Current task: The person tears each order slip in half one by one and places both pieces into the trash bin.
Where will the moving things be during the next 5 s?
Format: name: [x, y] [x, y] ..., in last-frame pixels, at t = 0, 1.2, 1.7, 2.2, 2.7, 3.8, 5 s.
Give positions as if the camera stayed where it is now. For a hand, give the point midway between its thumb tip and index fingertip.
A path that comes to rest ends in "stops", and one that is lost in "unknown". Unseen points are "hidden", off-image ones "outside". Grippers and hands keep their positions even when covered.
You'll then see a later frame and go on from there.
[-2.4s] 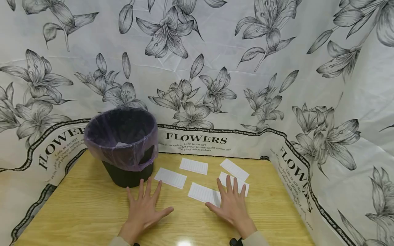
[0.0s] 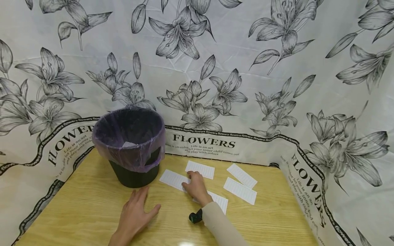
white lined order slip: [175, 180] [172, 185] [177, 196] [188, 201] [192, 204] [191, 206] [189, 211]
left hand: [161, 193] [167, 190] [175, 184] [189, 189] [195, 194] [195, 198] [196, 199]
right hand: [191, 177] [187, 184] [191, 191] [198, 195] [203, 197] [198, 196] [197, 199]

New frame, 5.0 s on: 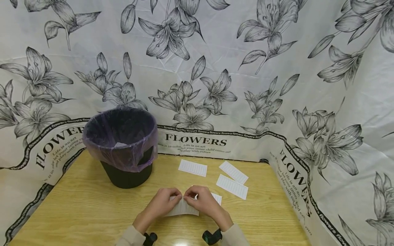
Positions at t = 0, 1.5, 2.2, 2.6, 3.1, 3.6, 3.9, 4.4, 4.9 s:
white lined order slip: [183, 208] [183, 203] [191, 203] [191, 201] [192, 197] [196, 199] [195, 197] [191, 190] [185, 177]
torn half of a white slip: hidden hidden [173, 198] [171, 197] [170, 200] [165, 199] [165, 196] [166, 187] [160, 175]
left hand: [189, 196] [182, 194] [180, 192] [177, 191] [174, 190] [171, 189] [171, 186] [172, 177] [167, 167]
right hand: [190, 196] [195, 193] [197, 192] [199, 191] [201, 190] [203, 189] [201, 187] [196, 180] [191, 170]

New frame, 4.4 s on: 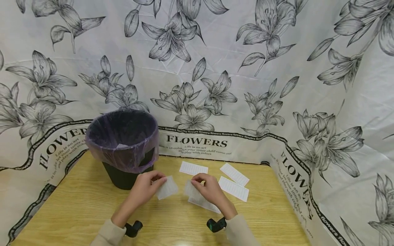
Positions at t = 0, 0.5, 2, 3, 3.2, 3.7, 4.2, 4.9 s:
white lined order slip: [192, 191] [186, 178] [157, 134] [146, 120] [147, 121] [142, 126] [142, 128] hidden
torn half of a white slip: [167, 188] [161, 176] [125, 139] [101, 124] [100, 123] [101, 125] [102, 127] [109, 129]
left hand: [173, 178] [168, 168] [132, 131] [106, 115] [105, 113] [106, 116] [106, 117] [114, 118]
right hand: [197, 181] [191, 171] [161, 127] [150, 112] [151, 112] [149, 118] [148, 121] [161, 125]

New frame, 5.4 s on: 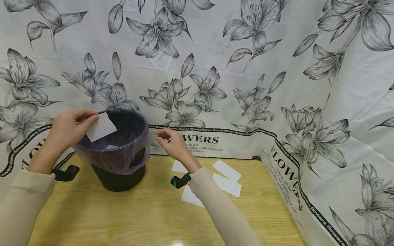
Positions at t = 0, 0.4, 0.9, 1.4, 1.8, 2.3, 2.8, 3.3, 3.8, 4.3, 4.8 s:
white lined order slip: [195, 197] [195, 197] [195, 197] [195, 197] [195, 197] [199, 197] [198, 199] [194, 201] [191, 203] [185, 205] [180, 209]
left hand: [105, 116] [108, 113] [110, 113] [127, 120] [147, 124] [164, 138] [177, 164] [182, 182] [182, 193] [185, 194] [185, 197]
right hand: [163, 137] [174, 148] [193, 164] [211, 173] [211, 183] [210, 191] [208, 195] [205, 197] [200, 196] [193, 199] [187, 200]

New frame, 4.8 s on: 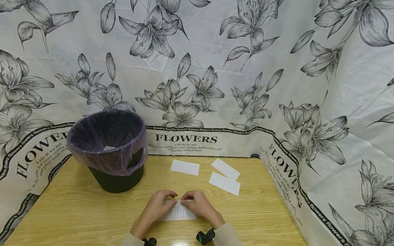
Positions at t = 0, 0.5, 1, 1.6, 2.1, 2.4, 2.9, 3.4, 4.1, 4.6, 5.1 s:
left hand: [184, 197] [184, 201] [185, 201] [183, 201] [181, 203] [180, 203] [181, 203] [179, 200] [175, 199] [174, 199] [171, 198]

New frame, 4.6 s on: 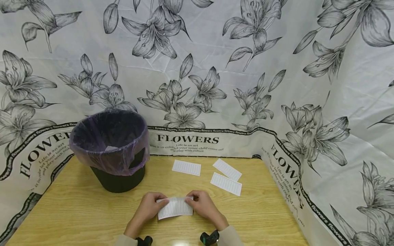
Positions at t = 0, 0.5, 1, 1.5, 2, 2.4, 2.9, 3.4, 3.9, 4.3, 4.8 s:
white lined order slip: [175, 207] [177, 204] [186, 204] [188, 203] [189, 202] [188, 201] [188, 199] [185, 197] [182, 193] [180, 191] [173, 187]
torn half of a white slip: hidden [167, 202] [166, 202] [164, 206] [162, 205] [161, 203] [161, 201] [158, 195] [155, 188] [153, 183] [148, 179]
left hand: [175, 200] [172, 198] [171, 198] [169, 198] [167, 196] [166, 193] [165, 191] [163, 185] [160, 178] [159, 174] [153, 170]
right hand: [191, 198] [193, 198] [195, 197] [196, 196] [197, 195] [197, 194] [196, 192] [194, 190] [191, 186] [188, 183] [182, 179]

